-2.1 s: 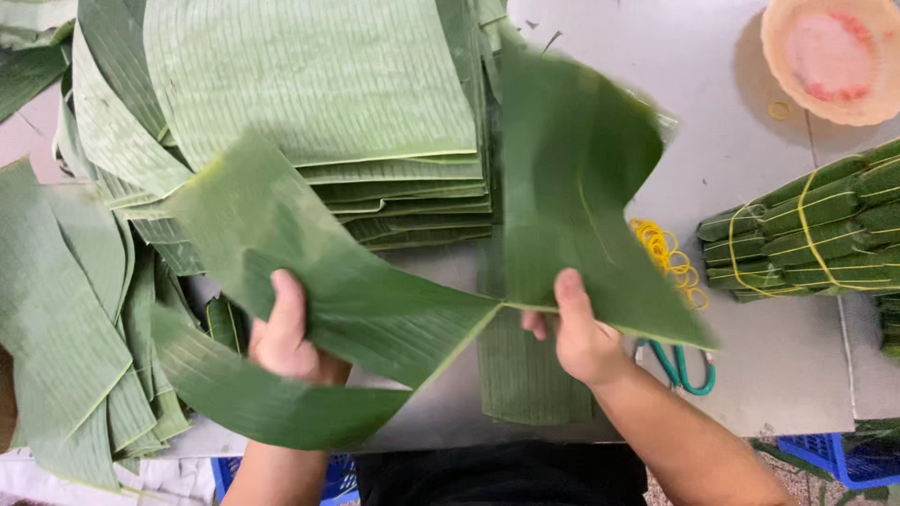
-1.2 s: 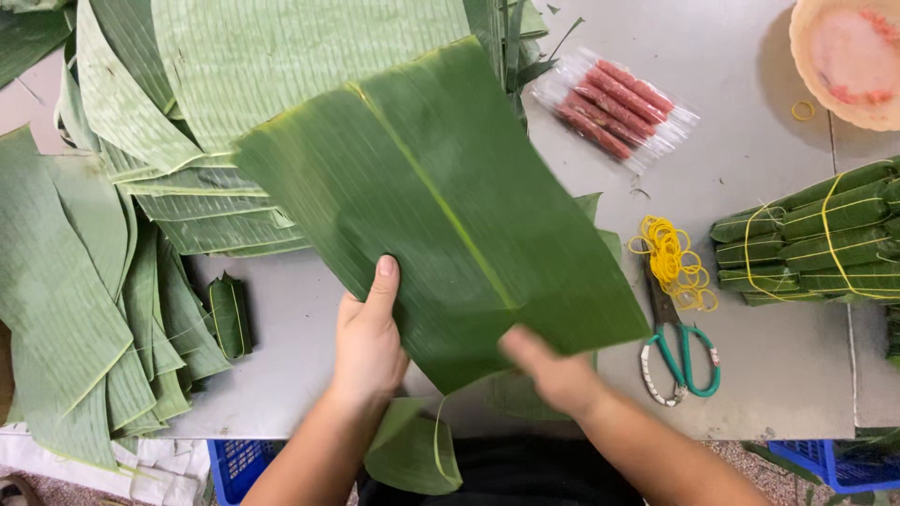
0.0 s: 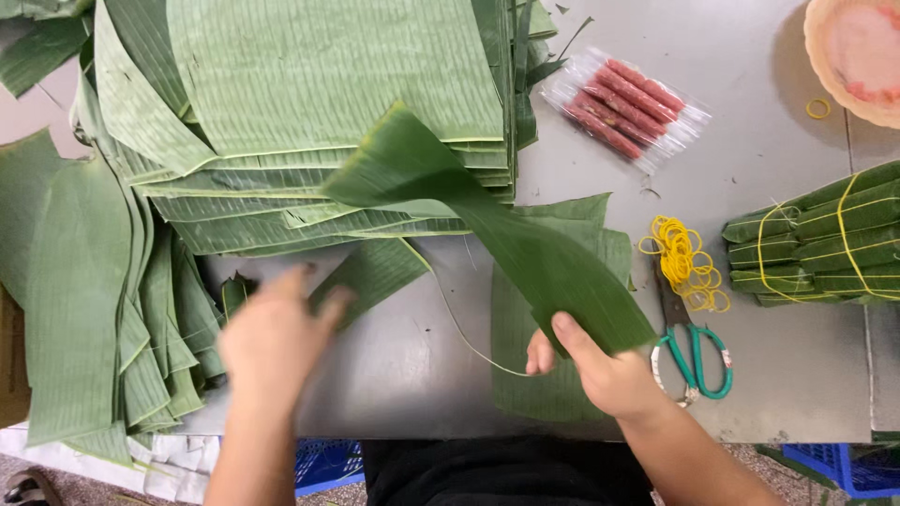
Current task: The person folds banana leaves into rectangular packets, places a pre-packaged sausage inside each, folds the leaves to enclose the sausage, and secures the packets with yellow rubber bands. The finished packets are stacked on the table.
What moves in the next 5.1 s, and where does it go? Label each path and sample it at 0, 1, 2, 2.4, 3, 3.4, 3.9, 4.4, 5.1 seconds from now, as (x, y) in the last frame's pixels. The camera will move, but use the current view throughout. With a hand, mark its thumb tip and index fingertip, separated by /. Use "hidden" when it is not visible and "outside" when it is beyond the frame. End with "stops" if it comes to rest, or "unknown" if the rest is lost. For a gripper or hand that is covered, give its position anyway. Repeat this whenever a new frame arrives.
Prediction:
dark green banana leaf wrapper: (513, 239) (422, 263) (209, 305) (336, 333) (513, 373) (551, 402) (487, 331) (515, 301) (517, 294)
plastic-wrapped sausage: (602, 132) (602, 132) (602, 132) (602, 132) (602, 132) (602, 132) (602, 132) (589, 131) (591, 208)
plastic-wrapped sausage: (613, 119) (613, 119) (613, 119) (613, 119) (613, 119) (613, 119) (613, 119) (601, 117) (612, 178)
left hand: (341, 299)/(300, 273) (415, 313)/(388, 259) (193, 306)/(168, 295) unknown
right hand: (561, 316)/(538, 310) (535, 342)/(530, 310) (612, 364)/(607, 371) (426, 469)/(400, 396) (542, 434)/(514, 393) (571, 351)/(584, 327) (562, 297)/(571, 262) (601, 158)/(623, 143) (632, 189)/(643, 176)

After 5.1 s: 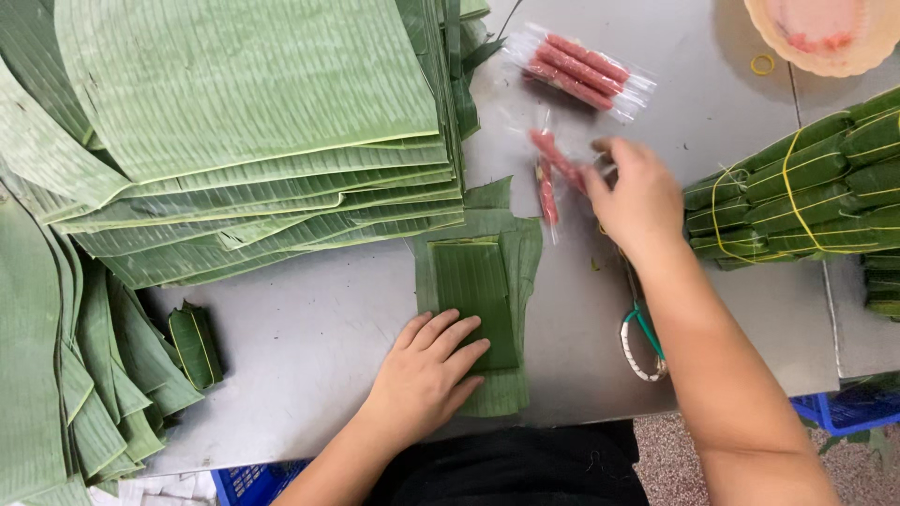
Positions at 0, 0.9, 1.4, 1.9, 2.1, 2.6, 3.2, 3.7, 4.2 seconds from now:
dark green banana leaf wrapper: (471, 295) (471, 294) (471, 294) (471, 294) (471, 294) (470, 295) (467, 277) (463, 264) (452, 324)
plastic-wrapped sausage: (546, 193) (467, 292) (461, 317) (474, 339) (478, 335) (479, 331) hidden hidden hidden
left hand: (478, 382)/(484, 342) (480, 328)/(492, 308) (453, 318)/(471, 310) (425, 331)/(443, 331) (436, 337)/(426, 345) (470, 349)/(463, 323) (468, 310)/(464, 292) (464, 315)/(463, 297) (466, 420)/(469, 391)
right hand: (583, 169)/(593, 154) (500, 317)/(487, 295) (497, 344)/(484, 311) (515, 339)/(523, 356) (509, 338)/(527, 341) (503, 353)/(493, 329) (493, 315)/(484, 293) (498, 299)/(476, 270) (477, 349)/(464, 317)

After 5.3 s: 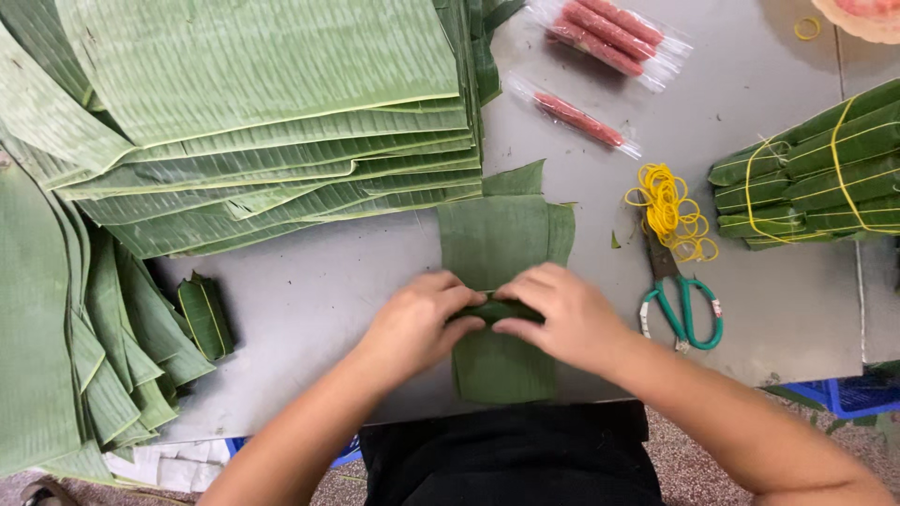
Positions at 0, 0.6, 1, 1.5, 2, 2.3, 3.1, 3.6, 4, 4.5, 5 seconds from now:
dark green banana leaf wrapper: (492, 308) (486, 266) (490, 234) (487, 257) (506, 331) (527, 342) (525, 373) (535, 320) (552, 358) (582, 380) (548, 332)
rectangular banana leaf piece: (494, 267) (486, 236) (489, 216) hidden hidden hidden hidden hidden hidden hidden hidden
left hand: (476, 324)/(477, 300) (480, 268)/(474, 256) (484, 252)/(481, 224) (491, 274)/(479, 236) (503, 333)/(517, 293) (515, 380)/(513, 261) (508, 394)/(557, 299) (537, 362)/(536, 286) (533, 375)/(562, 312) (558, 424)/(573, 304) (539, 389)/(532, 272)
right hand: (502, 328)/(504, 299) (504, 284)/(496, 262) (514, 259)/(500, 232) (514, 274)/(511, 230) (528, 393)/(516, 315) (534, 405)/(526, 298) (526, 380)/(512, 362) (538, 370)/(537, 322) (571, 339)/(549, 322) (580, 334)/(556, 322) (631, 206)/(643, 198)

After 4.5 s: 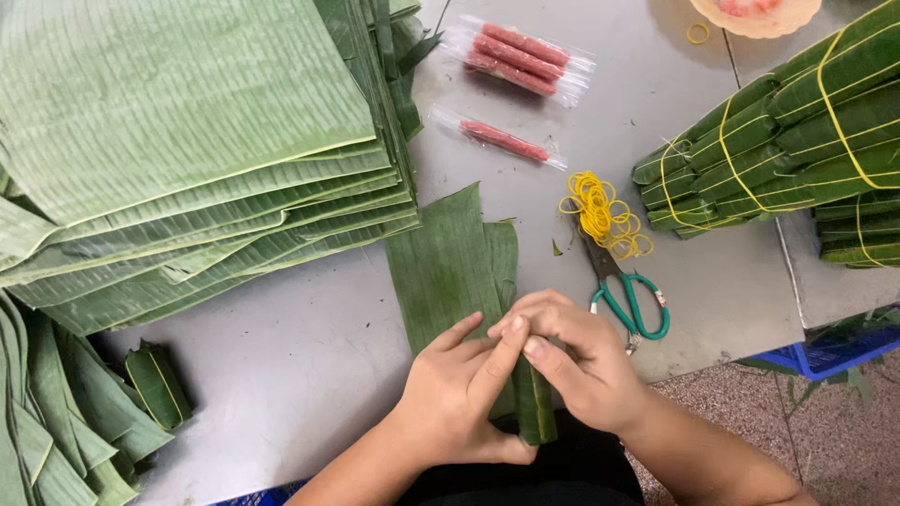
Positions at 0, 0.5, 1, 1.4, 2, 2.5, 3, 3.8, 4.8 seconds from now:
dark green banana leaf wrapper: (532, 394) (497, 352) (441, 349) (482, 364) (429, 342) (437, 340) (445, 380) (445, 412) (112, 433)
yellow rubber band: hidden hidden (477, 317) (486, 297) (449, 349) (472, 325) (491, 305) (486, 387) hidden
large banana leaf: (176, 96) (176, 96) (176, 96) (176, 96) (176, 96) (176, 96) (176, 96) (176, 96) (144, 97)
left hand: (528, 437)/(520, 319) (506, 406)/(479, 293) (447, 418)/(459, 284) (487, 408)/(463, 297) (457, 383)/(424, 267) (437, 369)/(455, 280) (496, 387)/(406, 340) (440, 477)/(464, 342) (317, 377)/(288, 325)
right hand: (531, 346)/(509, 338) (568, 214)/(578, 205) (493, 318)/(489, 308) (512, 306)/(502, 310) (481, 420)/(478, 410) (479, 399)/(480, 380) (486, 332)/(465, 275) (489, 335)/(475, 354) (237, 120)/(241, 111)

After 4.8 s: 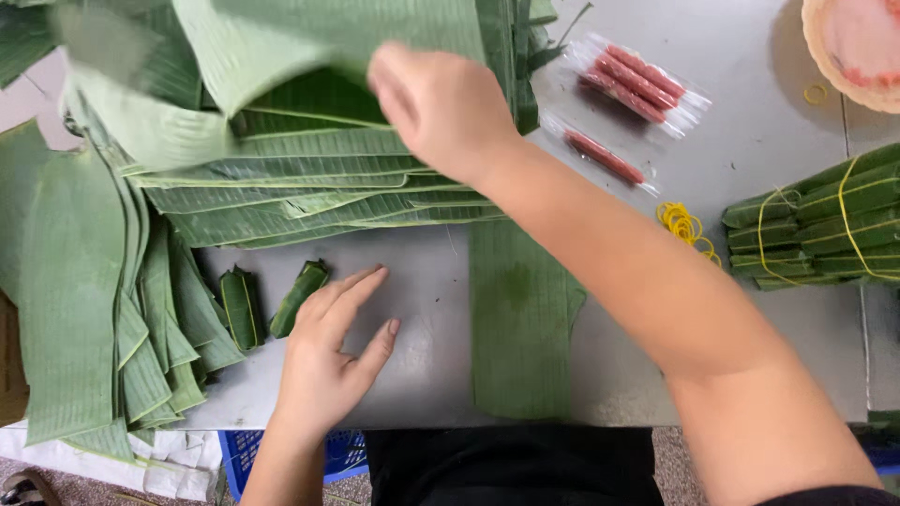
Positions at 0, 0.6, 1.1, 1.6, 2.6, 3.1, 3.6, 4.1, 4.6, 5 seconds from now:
large banana leaf: (323, 42) (468, 136) (596, 146) (419, 144) (404, 196) (397, 191) (452, 163) (362, 216) (397, 205) (449, 238)
torn banana leaf section: hidden hidden hidden hidden hidden hidden (167, 230) (188, 246) (208, 263) (154, 272)
left hand: (390, 330)/(377, 277) (338, 248)/(365, 210) (383, 254)/(346, 204) (386, 232)/(386, 202) (326, 246)/(340, 226) (325, 244)/(348, 224) (147, 251)/(177, 207) (308, 254)/(311, 228) (178, 270)/(209, 241) outside
right hand: (387, 80)/(390, 74) (507, 309)/(495, 283) (662, 266)/(698, 224) (536, 325)/(528, 309) (510, 375)/(506, 369) (493, 309)/(474, 304) (625, 316)/(621, 340) (452, 345)/(439, 322) (513, 270)/(522, 314) (529, 274)/(523, 296)

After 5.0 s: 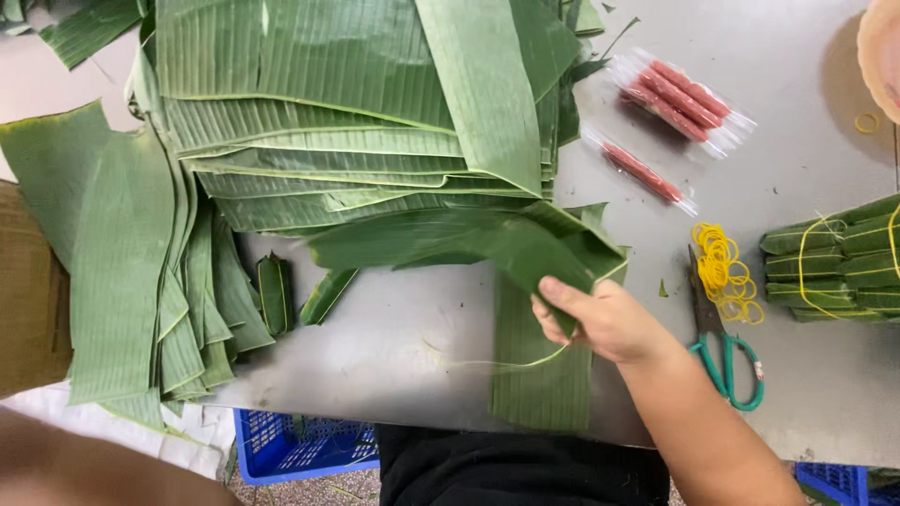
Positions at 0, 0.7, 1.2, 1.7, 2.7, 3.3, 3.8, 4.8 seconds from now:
large banana leaf: (471, 242) (412, 298) (375, 302) (354, 282) (181, 310) hidden hidden (518, 383)
torn banana leaf section: (187, 256) (108, 263) stops
broad dark banana leaf piece: hidden (465, 93) (434, 88) (481, 81) (556, 65) (362, 93) (324, 91) (346, 83)
left hand: outside/(17, 292) (414, 306)/(450, 281) (369, 301)/(398, 315) (371, 282)/(378, 230) (213, 275)/(239, 278) (381, 66)/(384, 63) (413, 70)/(428, 27) (511, 284)/(543, 294)
right hand: (548, 284)/(540, 305) (485, 353)/(487, 345) (488, 283)/(508, 289) (436, 274)/(426, 259) (551, 135)/(521, 173) (425, 247)/(393, 241) (607, 301)/(595, 312) (553, 433)/(522, 362)

